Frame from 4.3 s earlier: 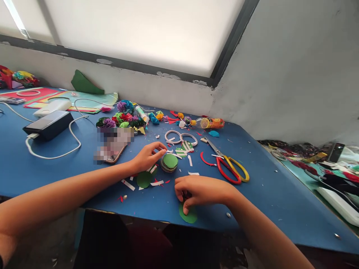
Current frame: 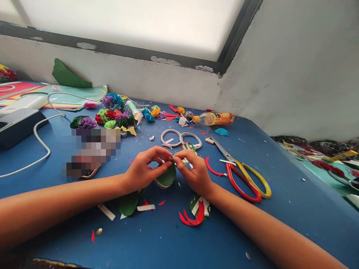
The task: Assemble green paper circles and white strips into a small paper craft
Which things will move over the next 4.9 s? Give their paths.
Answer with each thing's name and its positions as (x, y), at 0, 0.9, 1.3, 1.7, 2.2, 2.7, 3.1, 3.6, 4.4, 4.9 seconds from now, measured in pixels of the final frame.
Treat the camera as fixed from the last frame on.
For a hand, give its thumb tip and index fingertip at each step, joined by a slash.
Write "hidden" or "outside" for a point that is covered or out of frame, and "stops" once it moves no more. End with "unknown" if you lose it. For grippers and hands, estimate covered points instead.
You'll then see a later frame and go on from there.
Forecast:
green paper circle: (169, 167) (170, 157) (169, 159) (169, 165) (172, 158) (168, 152) (173, 147) (174, 147) (174, 154) (174, 154)
left hand: (171, 164)/(170, 157) (168, 155)/(169, 152) (169, 157)/(169, 156) (169, 162)/(171, 163) (167, 156)/(168, 157) (163, 149)/(163, 149) (167, 149)/(164, 149) (165, 149)/(163, 149) (171, 157)/(169, 155) (172, 159)/(168, 156)
right hand: (176, 159)/(173, 161) (176, 159)/(176, 154) (173, 158)/(172, 153) (173, 162)/(170, 158) (182, 151)/(181, 153) (175, 157)/(171, 151) (180, 149)/(178, 148) (181, 148)/(176, 153) (176, 154)/(171, 158) (176, 153)/(172, 158)

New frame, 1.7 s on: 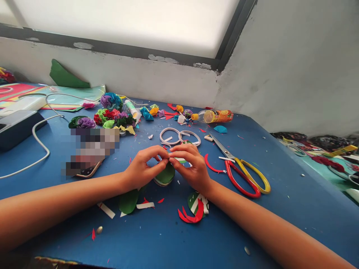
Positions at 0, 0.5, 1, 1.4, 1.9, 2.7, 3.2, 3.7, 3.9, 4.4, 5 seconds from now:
green paper circle: (168, 164) (171, 156) (167, 150) (171, 146) (172, 145) (172, 153) (172, 152) (173, 153) (172, 151) stops
left hand: (167, 160)/(169, 161) (166, 155)/(167, 156) (162, 148)/(161, 147) (165, 148)/(163, 147) (163, 148)/(162, 147) (169, 155)/(168, 153) (170, 157)/(167, 155) (169, 157)/(167, 156) (168, 154)/(166, 154) (162, 149)/(162, 152) (164, 148)/(163, 149)
right hand: (171, 160)/(169, 156) (180, 149)/(179, 151) (173, 155)/(169, 150) (178, 147)/(176, 146) (179, 146)/(175, 151) (175, 152)/(169, 156) (175, 151)/(170, 157) (175, 151)/(171, 156) (176, 150)/(171, 155) (174, 153)/(174, 159) (176, 153)/(174, 150)

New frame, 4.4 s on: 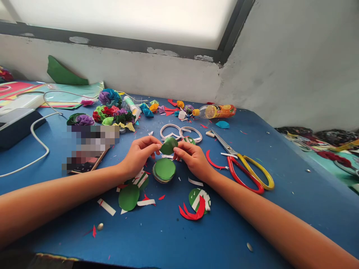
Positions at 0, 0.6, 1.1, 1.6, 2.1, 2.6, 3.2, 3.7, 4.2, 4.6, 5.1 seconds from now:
green paper circle: (169, 146) (170, 146) (164, 168) (164, 169) (166, 171) (164, 180) (164, 180) (164, 180) (164, 180) hidden hidden
green paper circle with white strips: (189, 141) (189, 141) (189, 141) (189, 141) (189, 141) (182, 150) (167, 160) (165, 167) (166, 173) (166, 176) (166, 178)
left hand: (162, 145)/(162, 148) (164, 144)/(163, 146) (149, 171)/(158, 171) (147, 171)/(159, 172) (154, 179)/(166, 172) (160, 186)/(175, 172) (166, 162)/(163, 160) (165, 168)/(167, 167) (164, 172)/(163, 173) (163, 175)/(164, 177) (164, 177)/(164, 180)
right hand: (174, 149)/(175, 156) (176, 149)/(174, 146) (179, 168)/(171, 169) (181, 169)/(172, 168) (182, 158)/(175, 158) (188, 143)/(187, 137) (175, 159)/(174, 157) (169, 167)/(166, 161) (169, 171)/(165, 168) (170, 170)/(166, 169) (171, 173)/(166, 175)

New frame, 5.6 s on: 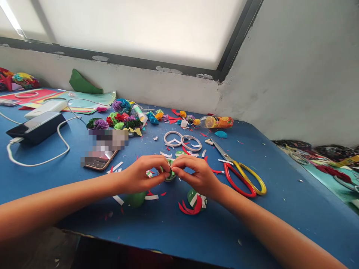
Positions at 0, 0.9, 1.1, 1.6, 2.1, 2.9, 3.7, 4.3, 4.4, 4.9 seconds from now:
green paper circle with white strips: (171, 171) (169, 171) (169, 172) (169, 172) (168, 171) (170, 170) (171, 168) (171, 157) (170, 160) (169, 165)
left hand: (167, 175)/(168, 177) (167, 179)/(168, 180) (166, 179)/(167, 180) (166, 178)/(167, 179) (167, 176)/(166, 177) (168, 177)/(167, 178) (167, 171)/(166, 172) (166, 158)/(164, 159) (166, 159)/(164, 159) (167, 163)/(166, 164)
right hand: (174, 171)/(172, 172) (173, 179)/(171, 176) (174, 177)/(170, 175) (173, 174)/(170, 175) (173, 174)/(169, 172) (174, 173)/(170, 174) (177, 166)/(177, 169) (181, 154)/(178, 151) (179, 158)/(176, 152) (177, 164)/(176, 163)

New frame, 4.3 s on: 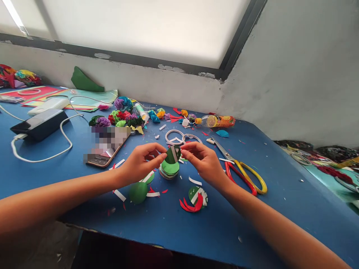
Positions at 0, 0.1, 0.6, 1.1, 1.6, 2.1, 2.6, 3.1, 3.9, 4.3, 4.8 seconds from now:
green paper circle with white strips: (173, 155) (172, 158) (171, 162) (171, 168) (171, 169) (171, 170) (171, 171) (171, 170) (172, 169) (171, 167) (169, 168)
left hand: (168, 156)/(166, 157) (168, 156)/(166, 157) (169, 160)/(168, 162) (169, 167)/(169, 169) (170, 168)/(171, 170) (170, 170)/(171, 171) (170, 170)/(171, 171) (170, 170)/(171, 171) (170, 169)/(171, 169) (170, 166)/(172, 168) (169, 161)/(169, 164)
right hand: (182, 152)/(180, 149) (181, 155)/(178, 150) (179, 162)/(178, 161) (174, 168)/(173, 168) (174, 170)/(173, 168) (174, 170)/(174, 170) (176, 170)/(172, 169) (175, 172)/(173, 169) (176, 169)/(171, 168) (173, 168)/(171, 159) (174, 166)/(170, 167)

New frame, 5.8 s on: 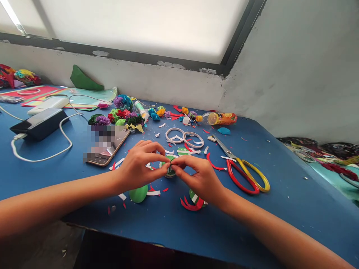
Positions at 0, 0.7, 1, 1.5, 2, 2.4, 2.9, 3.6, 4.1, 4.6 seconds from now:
green paper circle with white strips: (170, 166) (170, 166) (170, 165) (170, 165) (170, 164) (172, 154) (170, 154) (169, 156) (171, 162) (171, 163)
left hand: (168, 164)/(170, 163) (169, 165)/(170, 165) (169, 165)/(171, 164) (169, 165)/(172, 163) (166, 160)/(165, 161) (157, 144)/(154, 143) (165, 164)/(169, 161) (167, 162)/(167, 162) (167, 166)/(169, 165) (167, 166)/(169, 166)
right hand: (174, 168)/(170, 166) (173, 167)/(170, 166) (174, 166)/(171, 165) (174, 167)/(170, 165) (174, 168)/(171, 166) (180, 154)/(178, 152) (174, 162)/(174, 157) (172, 167)/(169, 160) (172, 167)/(173, 164) (174, 168)/(173, 166)

